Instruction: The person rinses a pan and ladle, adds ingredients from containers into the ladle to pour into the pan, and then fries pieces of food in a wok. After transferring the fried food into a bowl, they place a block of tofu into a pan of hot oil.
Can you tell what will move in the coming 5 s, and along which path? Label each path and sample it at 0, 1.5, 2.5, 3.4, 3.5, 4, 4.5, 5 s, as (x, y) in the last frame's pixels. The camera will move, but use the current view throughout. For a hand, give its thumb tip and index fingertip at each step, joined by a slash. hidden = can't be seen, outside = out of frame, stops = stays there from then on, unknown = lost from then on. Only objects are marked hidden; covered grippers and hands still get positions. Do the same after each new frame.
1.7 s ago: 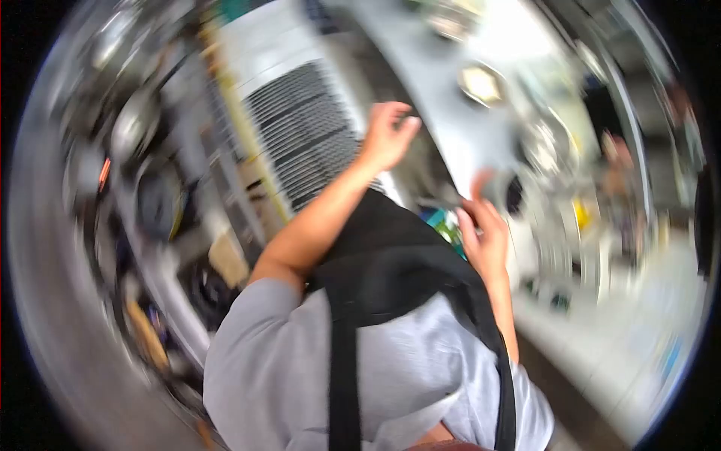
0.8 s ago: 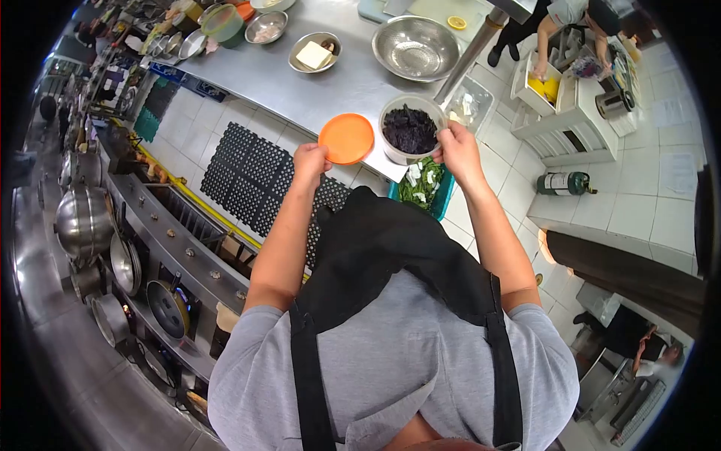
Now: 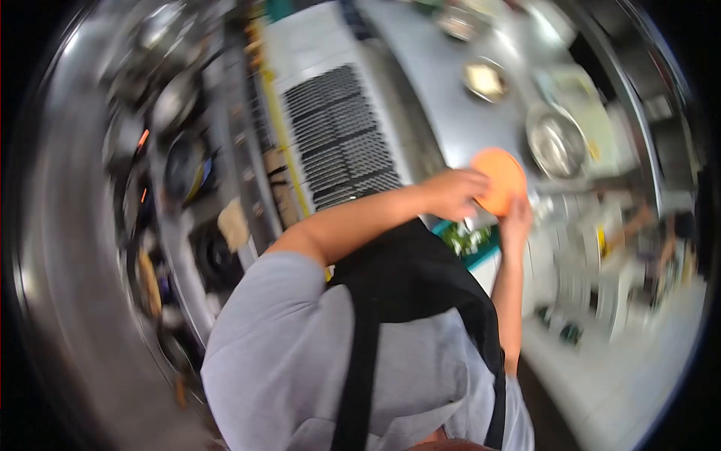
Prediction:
orange plastic lid: (497, 182) (304, 46) hidden hidden hidden hidden hidden hidden
clear plastic container of dark seaweed: (487, 188) (296, 56) hidden hidden hidden hidden hidden hidden
wire skimmer with metal handle: hidden hidden hidden (139, 281) (137, 278) (123, 278) (128, 266) (143, 280)
left hand: (468, 205)/(485, 197) (285, 80)/(287, 84) (317, 65)/(321, 86) (397, 273)/(404, 271) (392, 256)/(396, 260) (350, 260)/(354, 260) (368, 251)/(371, 246) (369, 250)/(371, 248)
right hand: (515, 195)/(511, 189) (323, 53)/(323, 59) (336, 68)/(340, 72) (172, 275)/(159, 261) (164, 267)/(156, 258) (117, 238)/(119, 235) (126, 230)/(130, 230) (141, 243)/(145, 245)

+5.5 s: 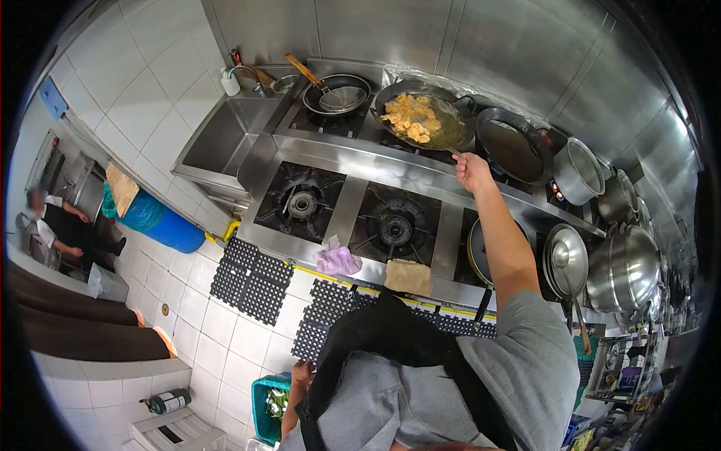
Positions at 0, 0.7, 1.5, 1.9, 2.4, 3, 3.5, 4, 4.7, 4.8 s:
wire skimmer with metal handle: (412, 117) (420, 127) (407, 112) (425, 108) (430, 94) (428, 64) (416, 56) (433, 35) (455, 88) (451, 93)
large steel bowl: outside outside outside outside (250, 230) (378, 96) (395, 76) (398, 80) (350, 80) (338, 86)
first batch of fried pieces: (411, 116) (428, 118) (420, 106) (432, 106) (430, 99) (436, 79) (408, 91) (414, 100) (359, 100) (346, 106)
left hand: (310, 358)/(312, 362) (298, 374)/(303, 380) (270, 441)/(268, 440) outside (244, 262)/(244, 261) (348, 105)/(353, 110) (375, 84)/(378, 88) (376, 94)/(380, 98) (320, 103)/(326, 104) (308, 109)/(314, 110)
right hand: (461, 154)/(456, 155) (482, 158)/(472, 157) (452, 137)/(444, 138) (463, 138)/(456, 138) (465, 133)/(457, 133) (463, 106)/(455, 105) (461, 132)/(458, 130) (488, 115)/(489, 111) (480, 121)/(483, 129) (476, 122)/(478, 131)

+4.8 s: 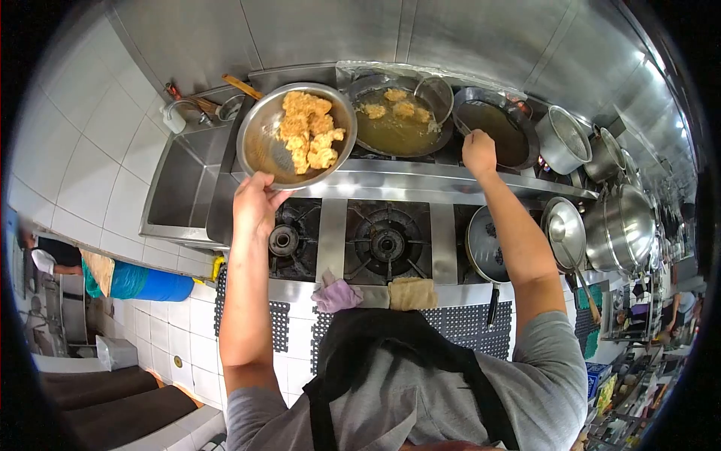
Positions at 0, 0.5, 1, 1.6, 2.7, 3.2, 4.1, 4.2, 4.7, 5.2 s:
wire skimmer with metal handle: (433, 99) (402, 106) (375, 120) (388, 111) (410, 81) (411, 115) (387, 68) (378, 67) (372, 43) (439, 41)
large steel bowl: (296, 134) (276, 171) (276, 175) (280, 167) (287, 135) (297, 128) (367, 100) (367, 99) (362, 100) (371, 104)
first batch of fried pieces: (309, 132) (287, 169) (287, 173) (291, 164) (298, 134) (308, 128) (377, 106) (378, 106) (374, 105) (382, 111)
second batch of fried pieces: (401, 107) (381, 105) (367, 117) (378, 107) (400, 75) (404, 109) (364, 81) (360, 82) (348, 84) (361, 85)
left hand: (268, 174)/(275, 171) (250, 213)/(254, 210) (252, 216)/(257, 212) (257, 205)/(262, 201) (269, 169)/(272, 167) (280, 158)/(284, 156) (350, 111)/(349, 110) (350, 112)/(349, 112) (341, 118)/(344, 116) (348, 129)/(351, 128)
right hand: (469, 132)/(471, 140) (444, 138)/(439, 145) (433, 161)/(427, 162) (454, 156)/(447, 158) (487, 145)/(478, 144) (474, 164)/(469, 166) (499, 123)/(491, 130) (496, 123)/(490, 124) (514, 122)/(505, 113) (550, 115)/(550, 127)

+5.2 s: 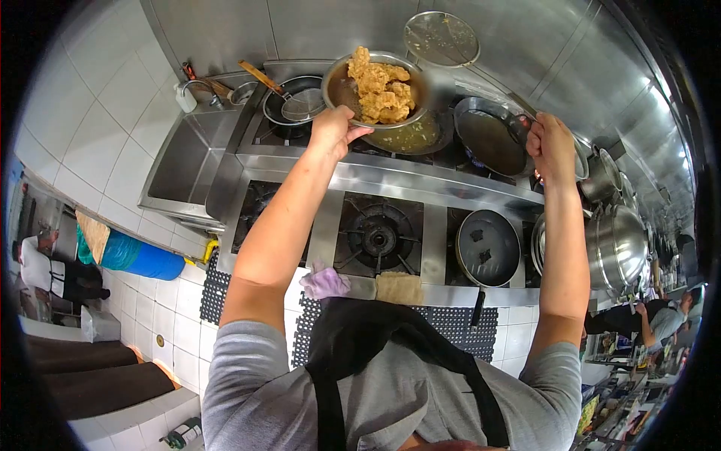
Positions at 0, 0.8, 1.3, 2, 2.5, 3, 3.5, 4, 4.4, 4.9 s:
wire skimmer with metal handle: (442, 39) (439, 120) (440, 155) (394, 155) (426, 122) (438, 106) (407, 121) (411, 134) (414, 143) (425, 107)
large steel bowl: (375, 90) (249, 355) outside outside hidden hidden hidden hidden hidden hidden
first batch of fried pieces: (384, 98) (262, 351) outside outside hidden hidden hidden hidden hidden hidden
second batch of fried pieces: (368, 73) (226, 351) outside hidden hidden hidden hidden hidden hidden hidden
left hand: (351, 110)/(355, 111) (263, 403)/(256, 393) outside outside outside (295, 414)/(300, 410) (293, 388)/(295, 392) (363, 307)/(359, 306) (399, 295)/(398, 293) (392, 302)/(389, 300)
right hand: (540, 113)/(539, 124) (487, 147)/(491, 149) (464, 194)/(459, 189) (451, 169)/(449, 168) (478, 142)/(472, 145) (472, 135)/(474, 139) (451, 158)/(445, 163) (443, 152)/(437, 153) (464, 140)/(462, 145) (472, 127)/(475, 131)

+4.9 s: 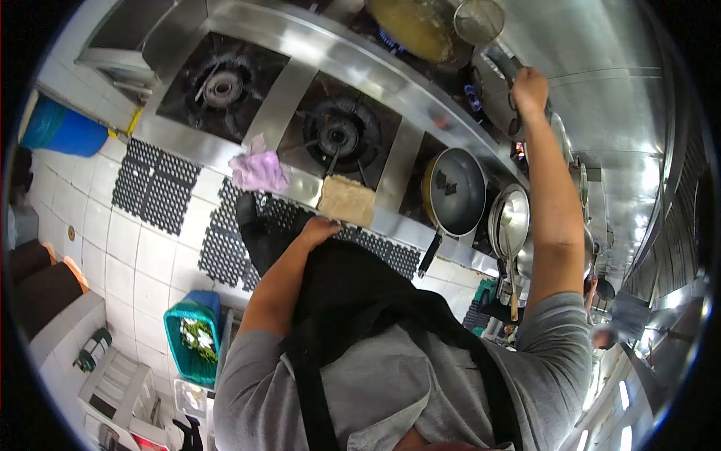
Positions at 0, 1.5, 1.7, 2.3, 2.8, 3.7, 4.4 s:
wire skimmer with metal handle: (479, 20) outside (513, 9) (452, 1) outside outside outside
left hand: (340, 226)/(335, 222) (178, 256)/(177, 258) (186, 259)/(186, 262) (187, 269)/(187, 269) (190, 267)/(189, 267) (172, 236)/(174, 238) (155, 230)/(158, 234)
right hand: (524, 67)/(521, 74) (526, 62)/(519, 64) (530, 63)/(527, 71) (485, 76)/(478, 79) (485, 55)/(478, 52) (473, 53)/(465, 47) (473, 39)/(466, 33)

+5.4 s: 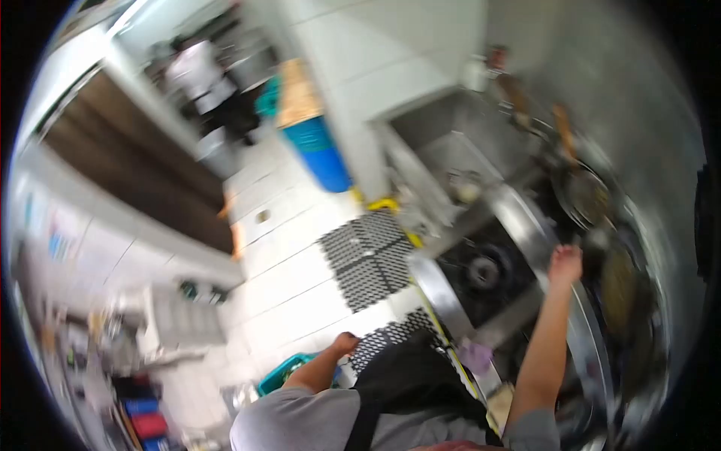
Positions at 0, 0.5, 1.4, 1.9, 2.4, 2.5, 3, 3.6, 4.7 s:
wire skimmer with metal handle: (588, 197) (602, 202) hidden hidden hidden hidden hidden hidden hidden
left hand: (362, 339)/(360, 344) (376, 361)/(370, 364) outside outside outside outside outside outside outside
right hand: (576, 239)/(568, 240) (462, 358)/(450, 349) outside outside outside outside outside outside outside

